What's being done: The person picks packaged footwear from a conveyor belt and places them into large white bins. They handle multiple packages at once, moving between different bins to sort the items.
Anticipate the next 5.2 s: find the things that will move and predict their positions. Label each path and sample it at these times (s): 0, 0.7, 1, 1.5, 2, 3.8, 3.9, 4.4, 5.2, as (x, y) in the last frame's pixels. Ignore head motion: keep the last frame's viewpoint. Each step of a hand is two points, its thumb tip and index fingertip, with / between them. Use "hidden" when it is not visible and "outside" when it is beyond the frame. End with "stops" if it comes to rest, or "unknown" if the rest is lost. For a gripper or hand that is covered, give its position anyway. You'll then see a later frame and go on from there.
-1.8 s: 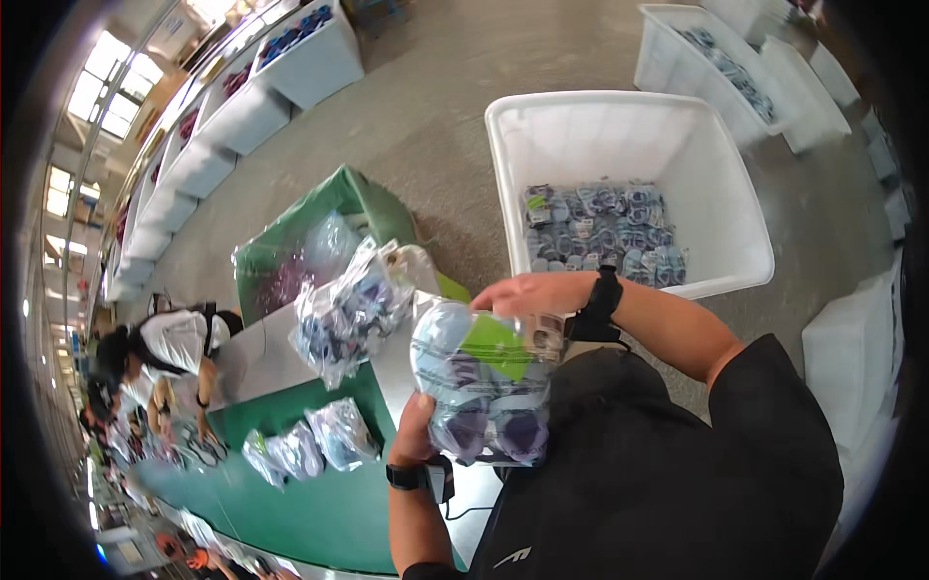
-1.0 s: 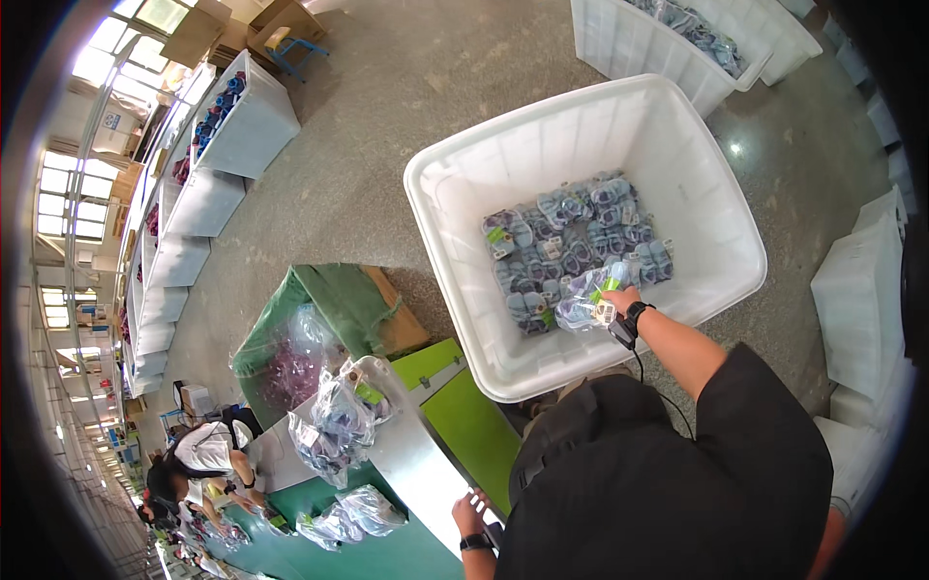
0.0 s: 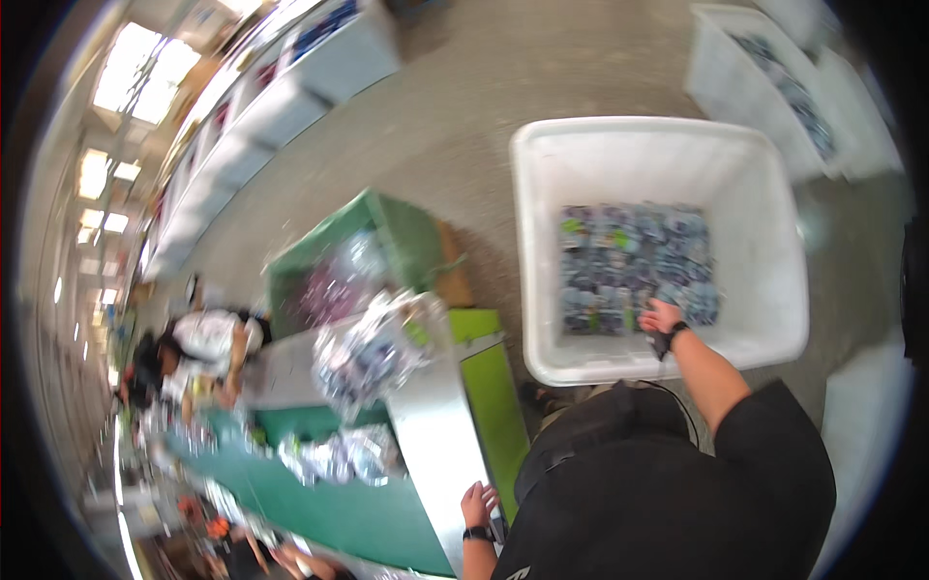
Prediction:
bagged light blue and purple shoes: (370, 454) (388, 452) (425, 430) (421, 465) (474, 486) (527, 416) (550, 400) (632, 322) (669, 215)
left hand: (478, 483)/(480, 482) (425, 433)/(413, 436) (452, 398)/(433, 403) (474, 439)/(447, 443) (511, 504)/(497, 498) (498, 389)/(509, 373) (519, 374)/(528, 357) (501, 395)/(499, 389) (480, 456)/(478, 454)
right hand: (655, 298)/(651, 306) (703, 284)/(704, 294) (721, 285)/(721, 298) (725, 294)/(728, 306) (695, 303)/(696, 306) (561, 373)/(555, 362) (581, 380)/(571, 356) (647, 330)/(649, 324) (671, 293)/(668, 300)

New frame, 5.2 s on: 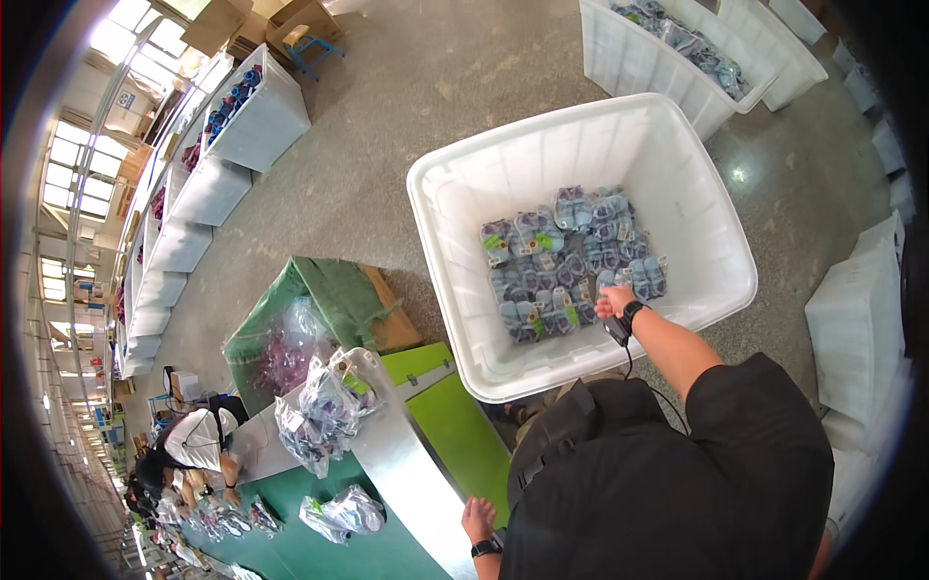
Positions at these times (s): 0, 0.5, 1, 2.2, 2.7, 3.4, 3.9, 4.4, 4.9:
bagged light blue and purple shoes: (356, 510) (356, 510) (395, 506) (430, 502) (451, 452) (579, 353) (550, 293) (514, 296) (514, 296)
left hand: (473, 500)/(472, 498) (461, 506)/(458, 504) (414, 503)/(396, 510) (459, 504)/(434, 514) (437, 468)/(423, 431) (543, 368)/(524, 337) (408, 340)/(381, 346) (368, 352)/(350, 364) (347, 356)/(325, 370)
right hand: (599, 287)/(600, 293) (631, 290)/(630, 296) (648, 289)/(648, 294) (578, 321)/(579, 317) (512, 364)/(514, 350) (571, 311)/(575, 314) (561, 298)/(569, 308) (595, 298)/(600, 298) (626, 240)/(637, 234)

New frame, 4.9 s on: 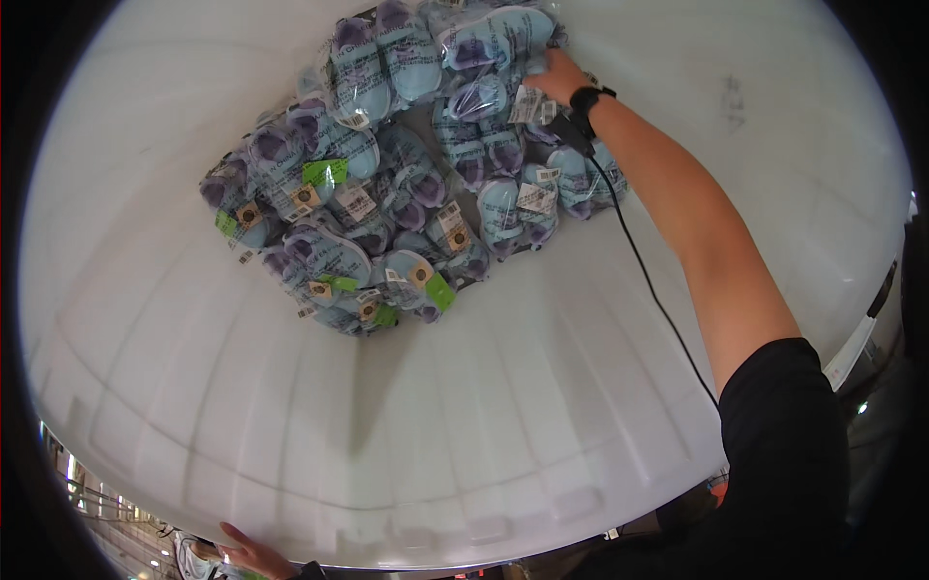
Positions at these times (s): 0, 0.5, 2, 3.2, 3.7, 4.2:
bagged light blue and purple shoes: hidden hidden hidden (374, 536) (409, 538) (382, 547)
bagged light blue and purple shoes: (496, 41) (519, 75) (410, 117) stops
left hand: (223, 524)/(220, 523) (225, 518)/(219, 516) (284, 392)/(277, 408) (392, 496)/(387, 495) (430, 499)/(420, 487) (396, 503)/(375, 487)
right hand: (520, 75)/(539, 58) (570, 84)/(562, 91) (631, 211)/(616, 209) (563, 358)/(557, 330) (528, 401)/(527, 371) (531, 428)/(530, 399)

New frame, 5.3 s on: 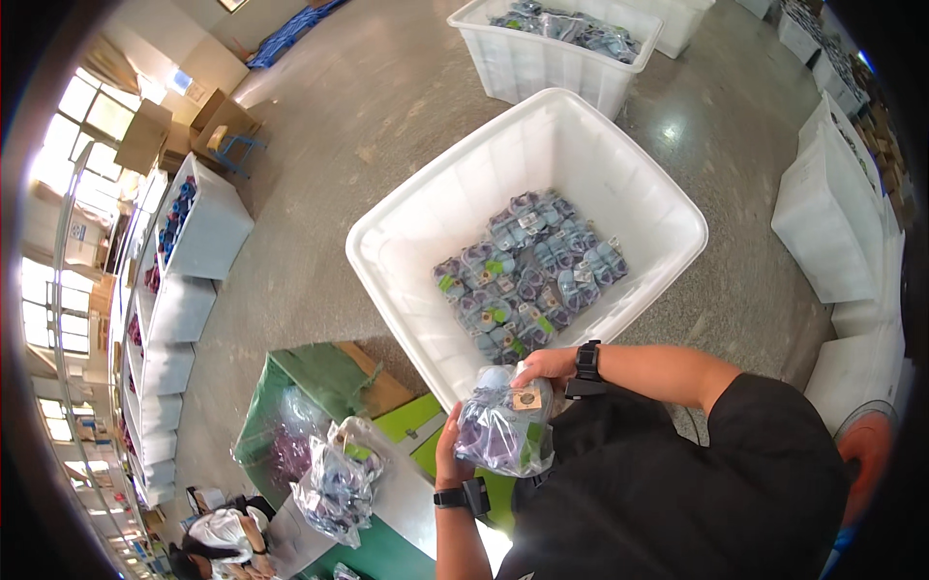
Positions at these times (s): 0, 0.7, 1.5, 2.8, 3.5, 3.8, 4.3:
bagged light blue and purple shoes: (505, 423) (554, 233) hidden hidden hidden hidden hidden
left hand: (456, 424)/(463, 405) (471, 526)/(471, 522) (520, 521)/(516, 519) (439, 559)/(440, 547) (464, 561)/(460, 552) (456, 566)/(450, 554) (442, 552)/(441, 533)
right hand: (514, 380)/(518, 387) (576, 234)/(574, 244) (606, 282)/(608, 291) (646, 280)/(648, 281) (616, 319)/(617, 318) (613, 322)/(613, 321) (529, 407)/(523, 400)

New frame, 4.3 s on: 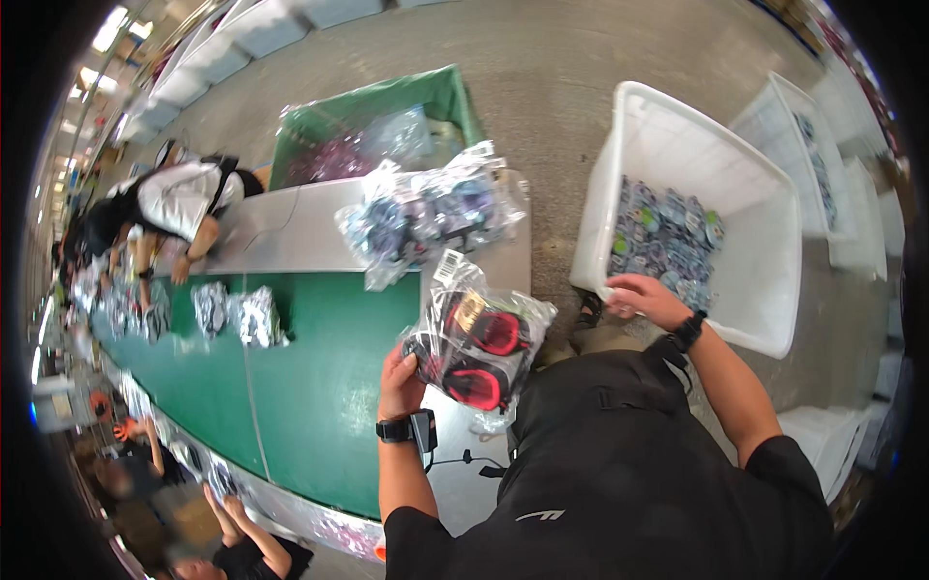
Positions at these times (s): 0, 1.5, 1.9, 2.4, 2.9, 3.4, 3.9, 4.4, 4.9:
bagged black and red shoes: (479, 345) (879, 375) (889, 385) (885, 384) (874, 413) hidden hidden hidden hidden
left hand: (409, 358)/(423, 337) (784, 298)/(778, 293) (821, 320)/(813, 323) (835, 337)/(829, 341) (778, 263)/(765, 256) (692, 379)/(682, 375) (620, 430)/(615, 427) (575, 467)/(572, 463) (514, 489)/(511, 488)
right hand: (620, 292)/(608, 285) (808, 371)/(804, 337) (826, 384)/(821, 360) (828, 374)/(824, 363) (841, 421)/(841, 413) (771, 382)/(763, 389) (743, 300)/(735, 305) (680, 282)/(674, 288) (625, 267)/(623, 270)

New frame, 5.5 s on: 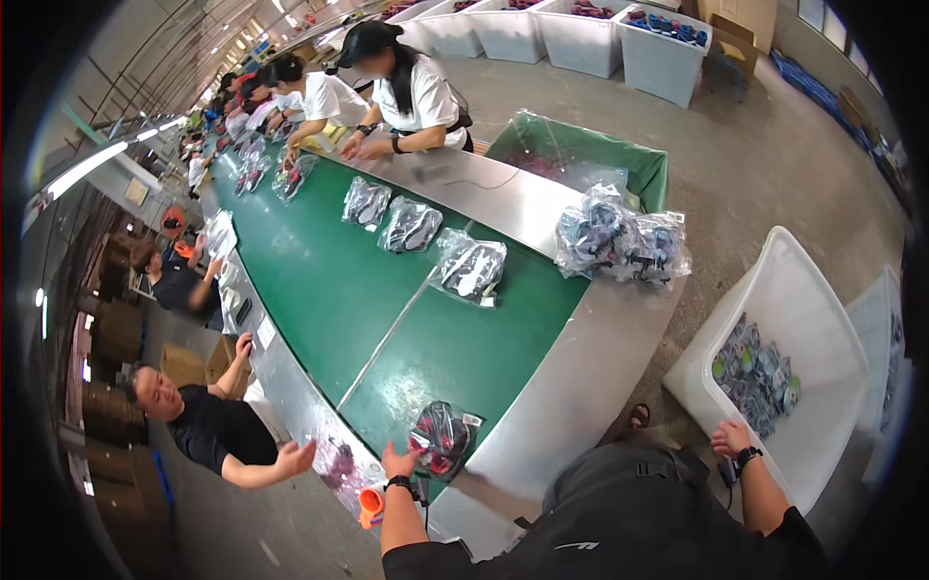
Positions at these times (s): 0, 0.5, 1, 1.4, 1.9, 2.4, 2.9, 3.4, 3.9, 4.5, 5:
bagged black and red shoes: (443, 438) (461, 438) (477, 421) (502, 462) (515, 506) (521, 511) (508, 493) (505, 451) (578, 414) (744, 400) (823, 426)
bagged black and red shoes: (470, 267) (470, 267) (470, 267) (470, 267) (498, 283) (495, 340) (553, 400) (542, 406) (625, 381) (794, 423) (842, 495)
left hand: (420, 453)/(391, 443) (453, 450)/(448, 447) (459, 419)/(474, 414) (498, 489)/(502, 483) (512, 537)/(519, 532) (515, 539)/(523, 535) (511, 514)/(510, 511) (505, 459)/(519, 450) (519, 417)/(540, 415) (670, 366)/(670, 380) (782, 388)/(774, 397)
right hand: (723, 424)/(721, 427) (725, 429)/(723, 430) (698, 379)/(696, 381) (604, 323)/(604, 329) (528, 291)/(533, 283) (555, 367)/(536, 349) (587, 392)/(583, 364) (560, 392)/(559, 377) (606, 373)/(600, 383) (736, 404)/(727, 400) (784, 483)/(777, 477)

